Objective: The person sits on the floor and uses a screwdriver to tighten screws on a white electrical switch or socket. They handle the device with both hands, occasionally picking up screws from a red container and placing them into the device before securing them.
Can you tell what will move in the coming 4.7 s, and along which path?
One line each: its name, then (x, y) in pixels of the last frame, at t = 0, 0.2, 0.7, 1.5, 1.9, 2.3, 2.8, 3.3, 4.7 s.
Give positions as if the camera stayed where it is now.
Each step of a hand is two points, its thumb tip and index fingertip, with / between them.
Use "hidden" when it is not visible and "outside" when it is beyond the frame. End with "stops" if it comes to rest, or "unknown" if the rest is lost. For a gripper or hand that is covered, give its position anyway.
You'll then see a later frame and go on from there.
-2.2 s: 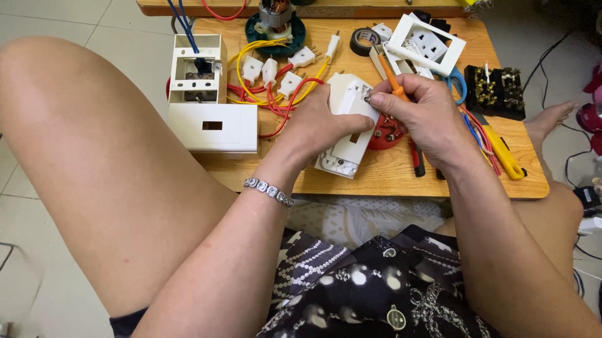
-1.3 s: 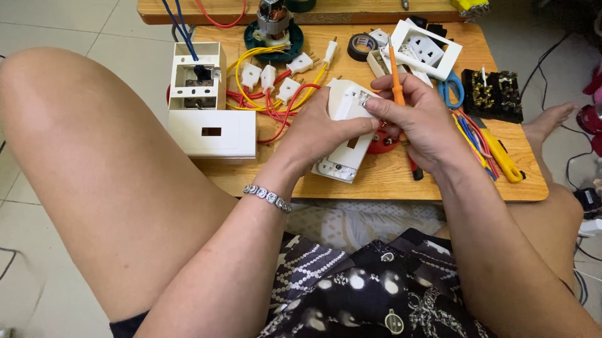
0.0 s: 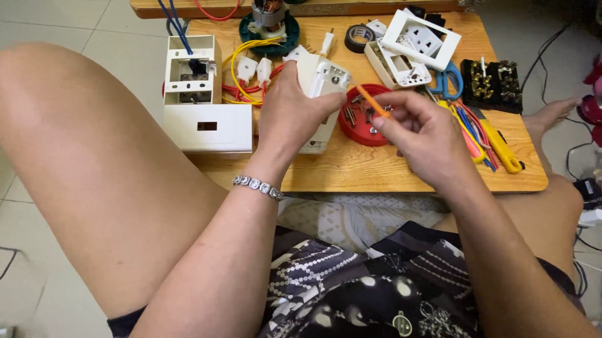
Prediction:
white switch box: (318, 101) (319, 103) (321, 102) (322, 98) (322, 98) (323, 98) (323, 94) (324, 95) (330, 118)
orange screwdriver: (380, 110) (380, 114) (383, 114) (380, 123) (380, 123) (378, 126) (385, 129) (386, 128) (390, 112)
small metal screw: (335, 81) (336, 83) (339, 85) (342, 92) (341, 92) (341, 91) stops
left hand: (342, 100)/(314, 82) (340, 101)/(312, 83) (341, 102)/(314, 82) (339, 112)/(314, 79) (337, 112)/(315, 79) (337, 110)/(315, 77) (342, 108)/(319, 77) (340, 105)/(313, 76) (348, 102)/(327, 90)
right hand: (378, 124)/(375, 101) (380, 124)/(375, 109) (377, 123)/(377, 109) (377, 123)/(372, 117) (385, 123)/(373, 123) (379, 117)/(366, 131) (382, 110)/(375, 125) (363, 127)/(369, 112) (386, 123)/(378, 106)

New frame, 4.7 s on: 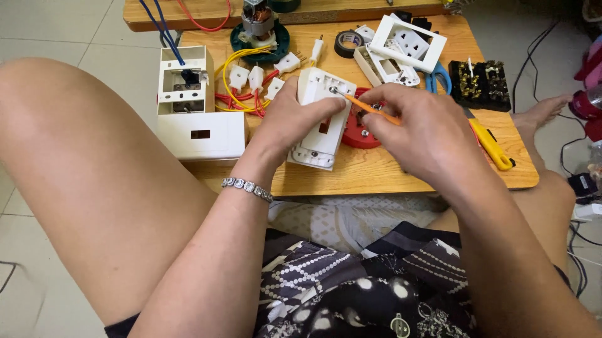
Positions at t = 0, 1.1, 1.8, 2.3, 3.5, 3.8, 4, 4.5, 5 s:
white switch box: (321, 119) (329, 120) (335, 117) (329, 110) (327, 104) stops
orange screwdriver: (378, 112) (375, 100) (379, 97) (379, 82) (365, 77) stops
small metal screw: (333, 89) hidden (339, 82) stops
left hand: (338, 104)/(318, 92) (343, 80)/(324, 89) (368, 106)/(336, 87) (352, 109)/(316, 76) (345, 106)/(313, 75) (346, 103)/(312, 77) (346, 96)/(310, 76) (343, 108)/(309, 71) (345, 102)/(310, 77)
right hand: (374, 122)/(367, 106) (353, 100)/(361, 93) (360, 99)/(366, 94) (361, 90)/(362, 83) (351, 84)/(350, 89) (350, 82)/(348, 88) (348, 82)/(352, 93) (351, 85)/(350, 89) (350, 88)/(348, 85)

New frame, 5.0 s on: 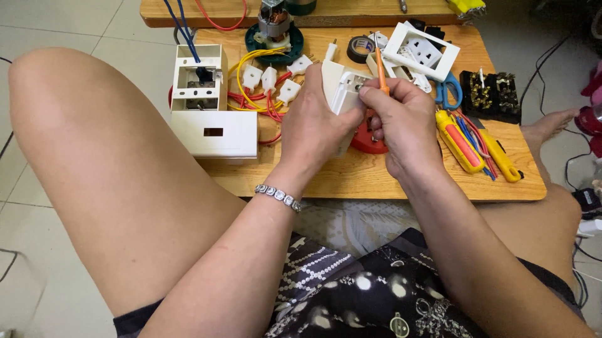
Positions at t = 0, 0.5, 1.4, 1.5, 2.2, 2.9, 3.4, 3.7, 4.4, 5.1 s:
white switch box: (342, 103) (343, 101) (343, 99) (338, 99) (348, 118) stops
orange screwdriver: (383, 83) (381, 83) (383, 86) (387, 84) (396, 80) (395, 81) (394, 81) (389, 82) (391, 84) (388, 88)
left hand: (361, 106)/(327, 80) (359, 111)/(332, 78) (355, 111)/(329, 67) (357, 99)/(321, 78) (371, 114)/(342, 91) (369, 118)/(340, 96) (369, 117)/(339, 98) (368, 117)/(339, 98) (371, 119)/(338, 99) (372, 113)/(343, 98)
right hand: (368, 92)/(365, 89) (362, 93)/(365, 95) (370, 96)/(368, 100) (372, 90)/(372, 95) (372, 93)/(372, 94) (374, 95)/(373, 98) (376, 91)/(377, 97) (369, 91)/(373, 96) (369, 97)/(371, 94) (369, 99)/(369, 92)

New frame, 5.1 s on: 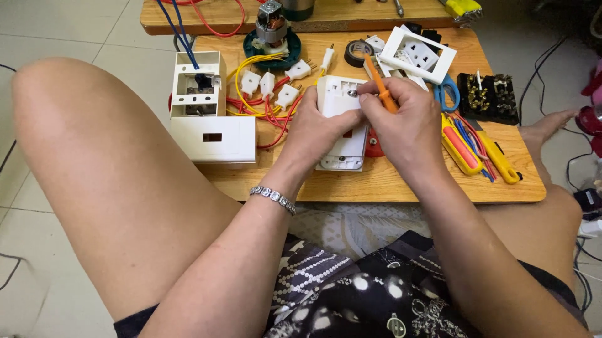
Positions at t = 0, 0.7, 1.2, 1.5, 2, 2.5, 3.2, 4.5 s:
white switch box: (341, 123) (338, 124) (340, 125) (339, 126) (342, 126) (321, 112) (324, 111) (329, 102)
orange screwdriver: (383, 91) (373, 99) (376, 96) (372, 98) (375, 98) (379, 119) (382, 122) (383, 134)
small metal screw: (353, 93) (347, 95) (348, 93) (347, 95) (348, 96) (334, 91) (340, 96) (346, 100)
left hand: (367, 116)/(339, 101) (363, 116)/(335, 104) (371, 115)/(343, 105) (369, 116)/(341, 106) (371, 118)/(341, 107) (342, 113)/(312, 90) (338, 120)/(314, 90) (339, 122)/(321, 89)
right hand: (364, 102)/(364, 95) (359, 108)/(355, 100) (362, 106)/(355, 97) (360, 111)/(355, 102) (362, 108)/(357, 101) (377, 130)/(375, 111) (384, 132)/(378, 115) (375, 142)/(371, 123)

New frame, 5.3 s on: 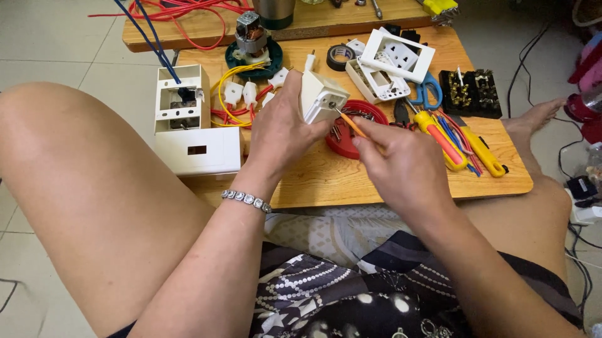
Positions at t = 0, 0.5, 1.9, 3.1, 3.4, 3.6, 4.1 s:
orange screwdriver: (366, 139) (366, 139) (366, 146) (377, 150) (366, 138) (373, 145) (371, 132)
right hand: (364, 142)/(359, 122) (361, 128)/(351, 124) (364, 128)/(356, 134) (368, 136)/(355, 128) (363, 141)/(346, 119) (370, 129)/(353, 123) (361, 142)/(350, 121)

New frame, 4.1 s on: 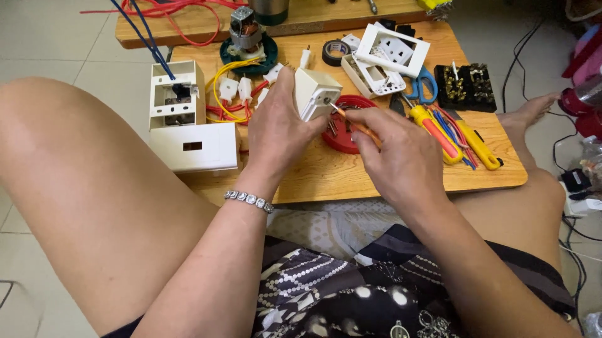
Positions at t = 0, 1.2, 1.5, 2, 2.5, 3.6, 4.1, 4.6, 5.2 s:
white switch box: (312, 100) (293, 115) (305, 129) (306, 127) (307, 127) (313, 131) stops
orange screwdriver: (366, 131) (404, 112) (372, 126) (395, 111) (396, 119) (396, 114) (403, 109) (401, 107) (391, 110)
left hand: (325, 117)/(302, 90) (311, 95)/(279, 97) (329, 114)/(291, 108) (327, 114)/(290, 108) (327, 114)/(294, 109) (332, 121)/(296, 110) (334, 121)/(301, 111) stops
right hand: (356, 141)/(345, 120) (389, 133)/(387, 126) (361, 147)/(365, 141) (376, 128)/(378, 122) (383, 134)/(382, 132) (386, 128)/(375, 126) (394, 121)/(381, 113) (394, 118)/(380, 112) (384, 123)/(376, 118)

